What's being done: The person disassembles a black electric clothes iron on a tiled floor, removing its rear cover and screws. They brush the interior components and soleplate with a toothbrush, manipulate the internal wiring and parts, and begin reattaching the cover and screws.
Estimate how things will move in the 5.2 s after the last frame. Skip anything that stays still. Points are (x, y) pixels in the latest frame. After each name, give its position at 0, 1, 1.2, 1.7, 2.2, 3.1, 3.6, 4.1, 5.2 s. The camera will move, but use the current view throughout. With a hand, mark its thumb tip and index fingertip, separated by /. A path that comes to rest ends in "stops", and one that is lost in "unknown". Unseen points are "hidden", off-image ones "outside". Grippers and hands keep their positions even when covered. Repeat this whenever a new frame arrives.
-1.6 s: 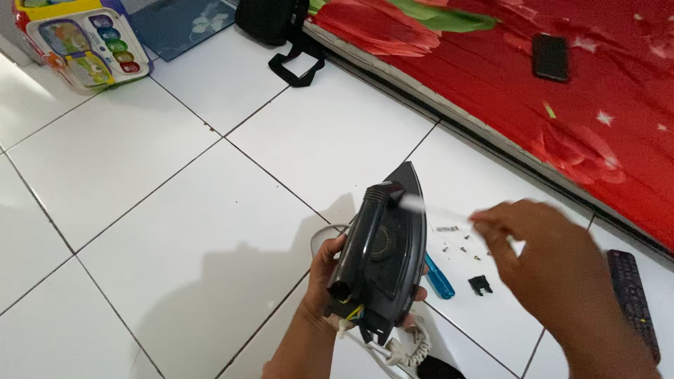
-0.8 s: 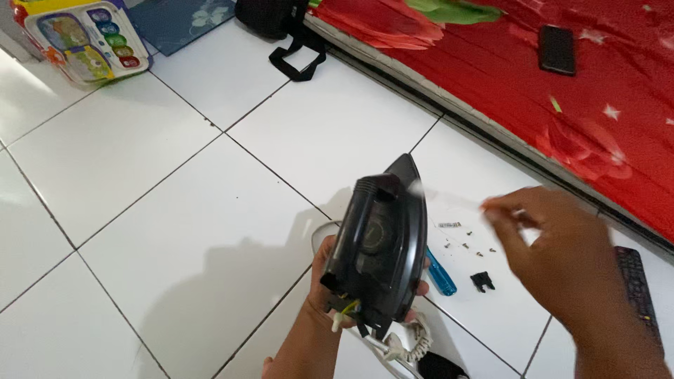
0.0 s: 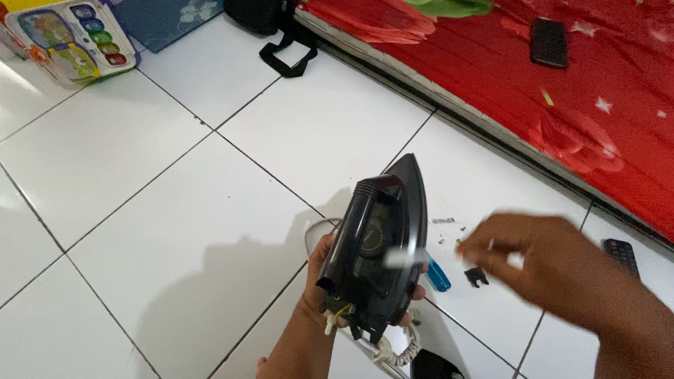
black clothes iron: (377, 248) (323, 275) (307, 274) (267, 293) (242, 281) (211, 283) (129, 287) (116, 303) (162, 297)
white and orange toothbrush: (459, 256) (407, 319) (404, 315) (332, 286) (351, 259) (333, 302) (211, 332) (184, 344) (209, 333)
white power cord with plug: (390, 350) (346, 369) (333, 371) outside (268, 370) outside outside outside outside
left hand: (336, 232)/(407, 231) (278, 267)/(349, 254) (265, 268)/(335, 250) (223, 284)/(295, 270) (197, 277)/(270, 264) (159, 281)/(238, 260) (98, 336)/(170, 281) (143, 364)/(158, 297) (173, 335)/(153, 280)
right hand: (470, 244)/(469, 245) (416, 329)/(423, 336) (400, 325)/(408, 328) (339, 298)/(348, 292) (352, 274)/(364, 269) (338, 317)/(350, 314) (216, 363)/(237, 355) outside (217, 365)/(228, 337)

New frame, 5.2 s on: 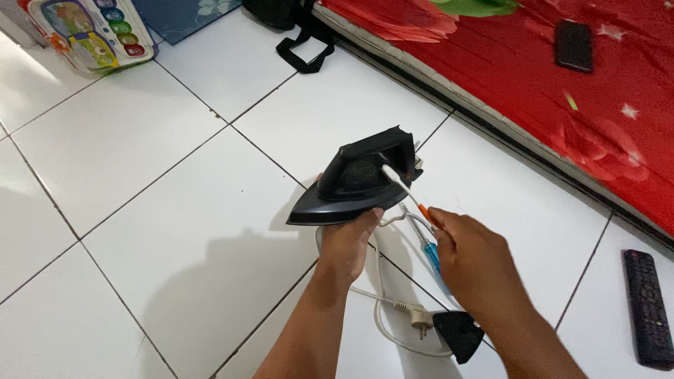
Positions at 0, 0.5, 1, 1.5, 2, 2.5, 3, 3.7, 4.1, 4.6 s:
black clothes iron: (358, 181) (363, 176) (366, 177) (363, 178) (344, 176) (359, 186) (360, 191) (375, 193) (357, 199) (355, 202)
white and orange toothbrush: (419, 206) (413, 204) (409, 204) (424, 180) (430, 184) (422, 217) (387, 250) (399, 226) (377, 251) (419, 237)
white power cord with plug: (406, 312) (409, 313) (404, 311) (394, 319) stops
left hand: (378, 211)/(341, 170) (384, 211)/(345, 170) (384, 214)/(328, 168) (380, 212)/(327, 164) (365, 208)/(313, 161) (381, 219)/(331, 174) (379, 224)/(330, 183) (396, 221)/(348, 177) (385, 228)/(333, 190) (378, 237)/(355, 209)
right hand: (438, 230)/(434, 212) (421, 237)/(417, 214) (429, 226)/(424, 215) (441, 214)/(436, 195) (450, 206)/(442, 194) (450, 236)/(435, 223) (418, 263)/(401, 245) (419, 256)/(409, 231) (408, 288)/(394, 257) (443, 256)/(431, 234)

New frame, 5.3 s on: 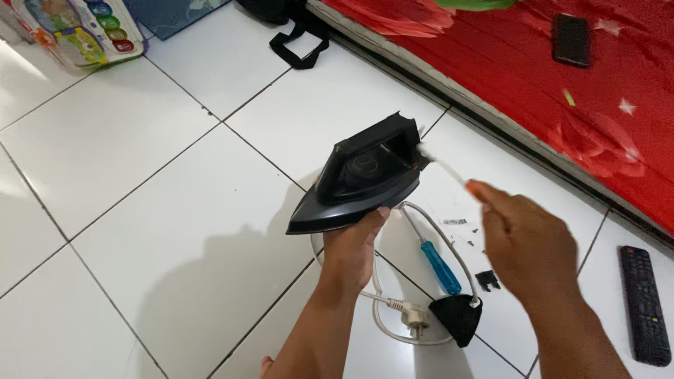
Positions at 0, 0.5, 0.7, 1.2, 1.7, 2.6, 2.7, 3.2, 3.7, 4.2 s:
black clothes iron: (360, 177) (369, 181) (370, 180) (361, 180) (358, 187) (335, 188) (331, 185) (308, 186) (323, 178) (329, 187)
white and orange toothbrush: (467, 184) (420, 194) (427, 188) (451, 175) (452, 184) (350, 235) (338, 249) (364, 223) (382, 214) (461, 208)
left hand: (387, 210)/(359, 174) (389, 215)/(336, 168) (389, 217)/(336, 167) (379, 213)/(328, 163) (374, 225)/(324, 165) (360, 217)/(303, 170) (350, 220)/(296, 172) (332, 223)/(282, 175) (344, 216)/(334, 189) (347, 228)/(340, 191)
right hand: (482, 205)/(474, 186) (439, 215)/(434, 206) (437, 209)/(432, 197) (474, 204)/(467, 189) (479, 207)/(477, 192) (386, 263)/(375, 234) (367, 266)/(354, 237) (388, 242)/(373, 225) (407, 227)/(396, 212) (476, 222)/(473, 211)

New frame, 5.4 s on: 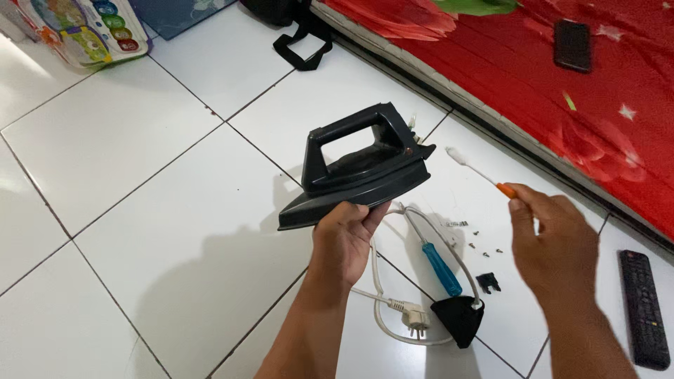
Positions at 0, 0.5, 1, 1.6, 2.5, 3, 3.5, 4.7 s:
black clothes iron: (358, 171) (374, 176) (362, 183) (346, 185) (329, 184) (336, 184) (361, 200) (505, 255)
white and orange toothbrush: (499, 186) (391, 212) (433, 213) (392, 226) (327, 238) (379, 224) (480, 204) (640, 213)
left hand: (363, 208)/(362, 184) (384, 220)/(382, 187) (375, 223)/(347, 180) (366, 221)/(319, 188) (349, 217)/(300, 181) (353, 220)/(321, 183) (380, 232)/(331, 196) (427, 225)/(474, 224)
right hand: (508, 199)/(508, 186) (411, 225)/(407, 209) (450, 225)/(449, 214) (414, 247)/(412, 238) (340, 252)/(339, 241) (391, 234)/(392, 223) (453, 216)/(444, 235) (552, 257)/(588, 245)

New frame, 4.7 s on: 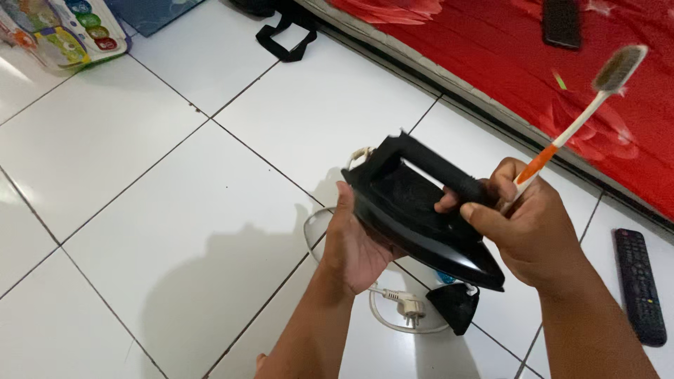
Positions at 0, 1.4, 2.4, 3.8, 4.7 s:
black clothes iron: (421, 213) (342, 145) (294, 131) (307, 135) (324, 153)
white and orange toothbrush: (550, 152) (432, 179) (346, 209) (356, 168) (452, 163)
left hand: (337, 186)/(399, 184) (312, 168)/(287, 144) (271, 151)/(267, 144) (289, 160)/(285, 153) (298, 178)/(302, 166)
right hand: (467, 211)/(500, 192) (445, 187)/(425, 207) (360, 217)/(368, 247) (372, 174)/(380, 174) (451, 168)/(459, 178)

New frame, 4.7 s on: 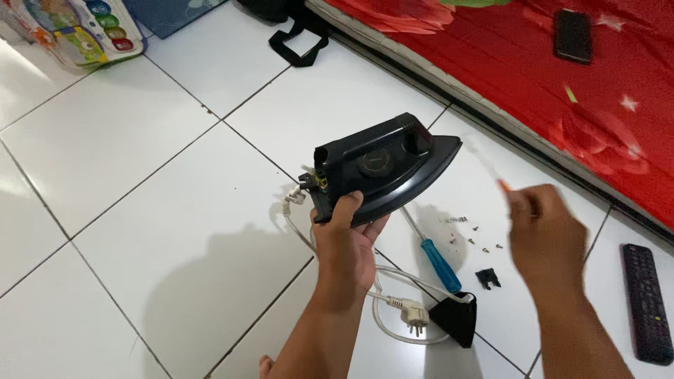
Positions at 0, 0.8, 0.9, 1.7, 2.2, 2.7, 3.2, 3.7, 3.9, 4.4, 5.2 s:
black clothes iron: (379, 171) (378, 192) (379, 195) (426, 182) (407, 173) (390, 180) (394, 186) (375, 198) (358, 208) (301, 184) (214, 192)
white and orange toothbrush: (501, 183) (465, 169) (471, 168) (553, 146) (527, 154) (501, 167) (513, 173) (492, 162) (462, 163) (376, 191) (248, 227)
white power cord with plug: (402, 305) (402, 305) (402, 305) (368, 295) (305, 260) (297, 255) (294, 256) (353, 310) stops
left hand: (355, 194)/(354, 181) (388, 217)/(349, 213) (394, 225)/(348, 216) (368, 197)/(349, 159) (402, 242)/(391, 218) (408, 271)/(394, 264) (407, 289)/(389, 286) (307, 178)/(336, 181) (321, 193)/(369, 206) (281, 196)/(321, 186) (177, 208)/(234, 203)
right hand: (501, 189)/(507, 199) (425, 191)/(419, 191) (417, 183)/(413, 188) (487, 147)/(477, 160) (457, 149)/(440, 150) (451, 163)/(426, 162) (456, 170)/(429, 162) (439, 182)/(405, 168) (407, 186)/(379, 176) (326, 217)/(345, 202) (236, 233)/(232, 205)

